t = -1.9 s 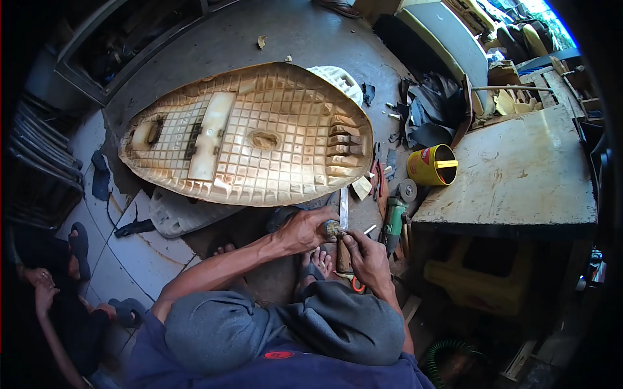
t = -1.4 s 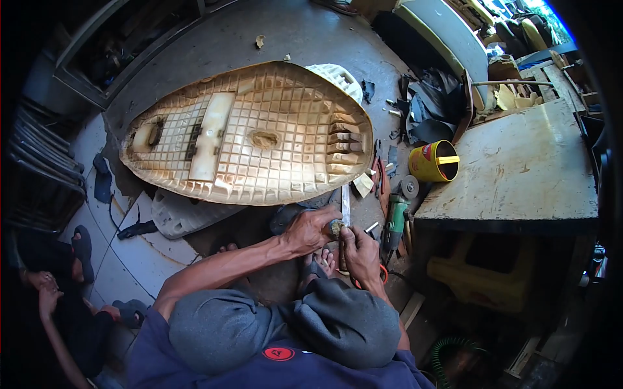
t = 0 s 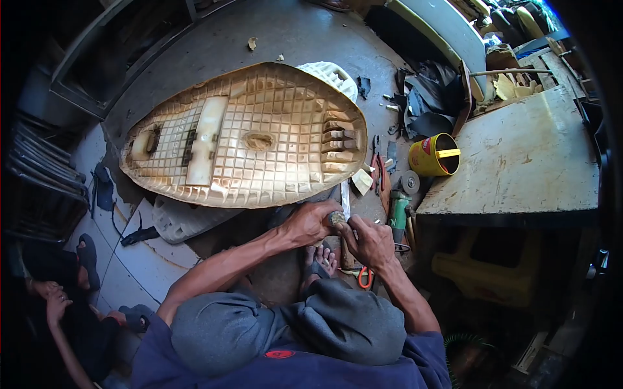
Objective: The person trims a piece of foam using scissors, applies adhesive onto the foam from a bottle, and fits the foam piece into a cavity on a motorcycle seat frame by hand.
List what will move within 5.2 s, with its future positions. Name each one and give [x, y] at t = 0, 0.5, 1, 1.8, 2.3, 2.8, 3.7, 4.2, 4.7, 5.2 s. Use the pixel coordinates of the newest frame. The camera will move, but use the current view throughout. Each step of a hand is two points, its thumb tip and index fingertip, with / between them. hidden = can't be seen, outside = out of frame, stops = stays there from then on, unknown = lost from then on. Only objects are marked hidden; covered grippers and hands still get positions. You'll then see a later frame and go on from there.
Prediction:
plastic bottle of amber adhesive: [331, 220] [329, 227] [332, 227] [332, 227] [334, 224] [321, 221] [301, 215] [301, 215] [278, 237] [352, 215]
pale foam block: hidden hidden hidden hidden hidden hidden hidden [241, 267] [220, 272] [218, 264]
crust of dried glue: [336, 220] [334, 229] [340, 226] [347, 228] [359, 220] hidden hidden hidden hidden hidden
left hand: [340, 231]/[343, 214] [325, 233]/[340, 218] [327, 232]/[342, 217] [329, 234]/[342, 223] [341, 233]/[342, 215] [333, 231]/[331, 209] [352, 247]/[345, 234] [261, 238]/[256, 245] [220, 250]/[220, 256] [218, 238]/[227, 261]
right hand: [340, 230]/[351, 226] [333, 241]/[340, 244] [353, 222]/[347, 240] [334, 230]/[333, 223] [369, 206]/[364, 215] [389, 206]/[381, 213] [342, 244]/[356, 227] [387, 230]/[402, 209] [274, 236]/[302, 218] [364, 212]/[342, 211]

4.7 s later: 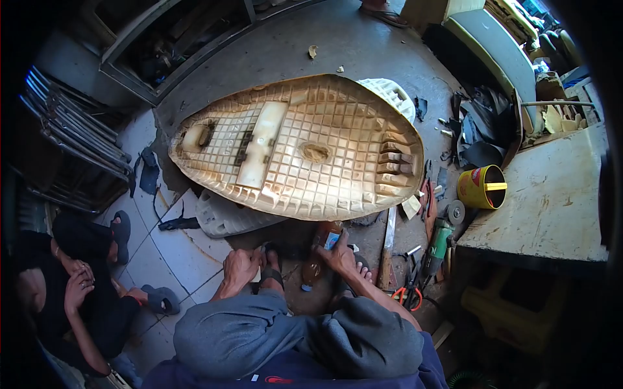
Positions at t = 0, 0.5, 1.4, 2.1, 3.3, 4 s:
plastic bottle of amber adhesive: [322, 250] [400, 241] [472, 238] [469, 251] [476, 293] hidden
pale foam block: [256, 273] [256, 266] [365, 220] [355, 217] [262, 156] [275, 170]
left hand: [260, 253]/[258, 259] [261, 241]/[265, 264] [357, 221]/[375, 211] [340, 211]/[365, 205] [241, 158]/[269, 142] [256, 168]/[282, 158]
right hand: [316, 247]/[346, 233] [408, 238]/[387, 233] [430, 230]/[458, 190] [416, 229]/[460, 194] [467, 297]/[475, 284] [475, 266]/[481, 257]

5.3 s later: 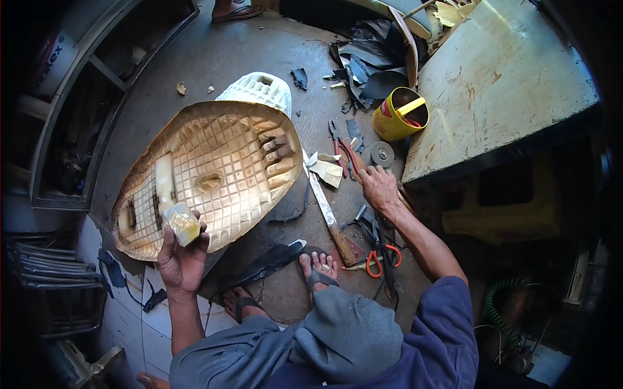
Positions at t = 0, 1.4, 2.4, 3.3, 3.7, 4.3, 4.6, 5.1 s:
pale foam block: [182, 224] [210, 239] [207, 230] [192, 226] [182, 224] [189, 227] [197, 229] [183, 236]
small foam scrap spreader: hidden [207, 226] [213, 209] [218, 221] [216, 225] [213, 240] [197, 236] [195, 248]
left hand: [163, 229]/[180, 208] [199, 241]/[204, 225] [187, 236]/[202, 216] [174, 239]/[191, 208] [177, 242]/[173, 207] [196, 236]/[178, 218] [201, 239]/[191, 220] [195, 243]/[168, 224]
right hand: [363, 179]/[364, 176] [223, 226]/[208, 223] [220, 205]/[215, 200] [225, 218]/[218, 214] [217, 221]/[214, 219] [235, 238]/[214, 233] [214, 230]/[193, 227] [214, 236]/[196, 237]

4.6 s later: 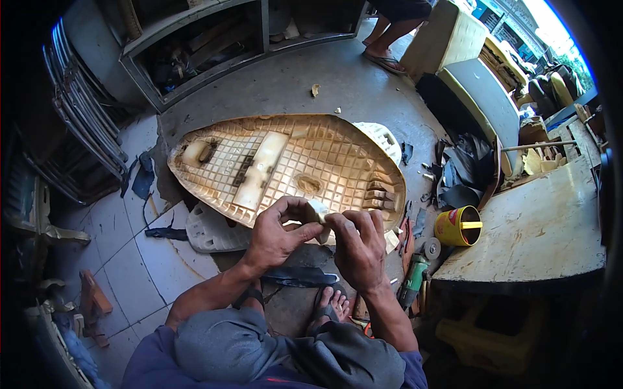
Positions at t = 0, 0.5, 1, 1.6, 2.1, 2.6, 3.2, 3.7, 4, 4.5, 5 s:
pale foam block: [316, 218] [304, 215] [279, 206] [278, 206] [280, 210] [287, 210] [296, 206] [304, 202] [308, 200] [306, 197] [312, 197]
tan motorcycle seat frame: [289, 177] [289, 177] [289, 177] [289, 177] [289, 177] [289, 177] [289, 177] [287, 191] [286, 191] [285, 190] [292, 192]
small foam scrap spreader: [326, 225] [314, 231] [301, 176] [300, 185] [303, 193] [315, 200] hidden hidden hidden hidden hidden
left hand: [320, 228]/[311, 207] [308, 227]/[301, 197] [283, 209]/[278, 199] [282, 209]/[279, 201] [283, 214]/[280, 204] [292, 222]/[286, 206] [310, 209]/[319, 200] [309, 208]/[313, 201] [301, 218]/[309, 206] [306, 221]/[307, 210] [310, 226]/[312, 201]
right hand: [340, 229]/[333, 217] [339, 234]/[327, 225] [305, 176]/[304, 172] [309, 195]/[307, 191] [309, 204]/[311, 200] [322, 212]/[318, 202] [335, 216]/[335, 209] [338, 215]/[337, 208] [337, 214]/[336, 209] [332, 213]/[333, 210] [336, 212]/[339, 211]

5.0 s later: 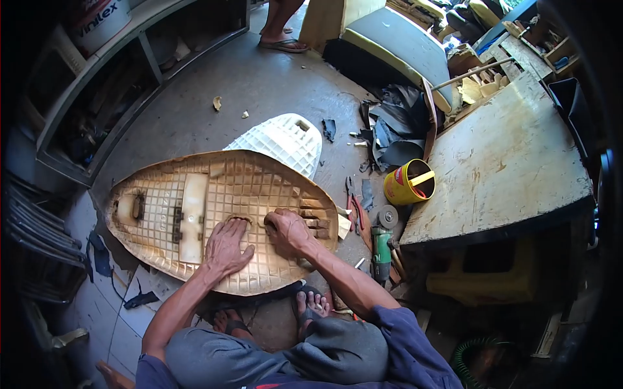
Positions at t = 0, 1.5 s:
pale foam block: [238, 224] [250, 213]
tan motorcycle seat frame: [224, 220] [228, 251]
left hand: [251, 249]/[244, 223] [231, 297]/[231, 281]
right hand: [269, 226]/[272, 224] [308, 208]/[306, 202]

